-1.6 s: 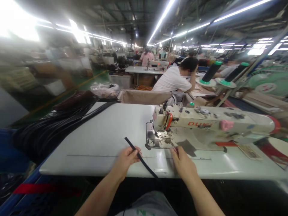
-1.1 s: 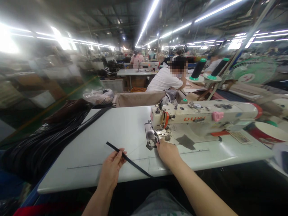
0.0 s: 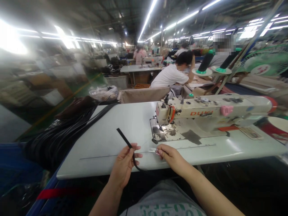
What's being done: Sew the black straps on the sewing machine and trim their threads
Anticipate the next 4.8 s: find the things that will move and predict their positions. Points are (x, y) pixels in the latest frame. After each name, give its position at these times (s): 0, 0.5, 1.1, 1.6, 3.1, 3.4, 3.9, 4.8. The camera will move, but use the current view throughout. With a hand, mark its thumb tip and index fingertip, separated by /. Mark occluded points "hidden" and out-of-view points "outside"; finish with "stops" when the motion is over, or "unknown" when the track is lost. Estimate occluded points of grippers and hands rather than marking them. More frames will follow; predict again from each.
black strap: (131, 149) (137, 149) (138, 154) (137, 149) (141, 152) (141, 152) (142, 153) (142, 154)
metal thread snips: (154, 151) (148, 154) (149, 163) (150, 165) (150, 151) (148, 154) (147, 156) (147, 158)
left hand: (134, 148)/(136, 144) (141, 155)/(142, 149) (138, 154)/(142, 153) (140, 155)/(140, 153) (143, 159)/(144, 153) (143, 157)/(147, 157) (144, 158)/(147, 163) (145, 159)/(148, 155)
right hand: (157, 150)/(160, 157) (151, 156)/(154, 159) (151, 164)/(150, 167) (154, 165)/(146, 164) (152, 154)/(152, 155) (150, 156)/(151, 157) (150, 158)/(151, 159) (151, 157)/(152, 163)

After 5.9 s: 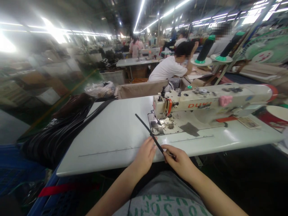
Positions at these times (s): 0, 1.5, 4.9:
black strap: (155, 140) (162, 133) (159, 124)
metal thread snips: (165, 151) (168, 141) hidden
left hand: (157, 146)/(159, 139) (158, 135)/(157, 125) (158, 112)/(158, 104)
right hand: (164, 152)/(159, 151) (165, 143)/(163, 137) unknown

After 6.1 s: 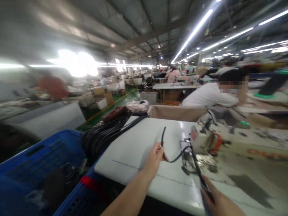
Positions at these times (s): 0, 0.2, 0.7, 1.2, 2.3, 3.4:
black strap: (173, 161) (175, 172) (177, 189) (170, 209) outside (178, 207)
metal thread snips: hidden hidden (201, 185) (173, 182) (170, 184) (187, 185)
left hand: (165, 146)/(165, 144) (165, 161)/(163, 152) (162, 181)/(159, 170) (162, 196)/(160, 176) (163, 191)/(167, 185) (166, 194)/(163, 181)

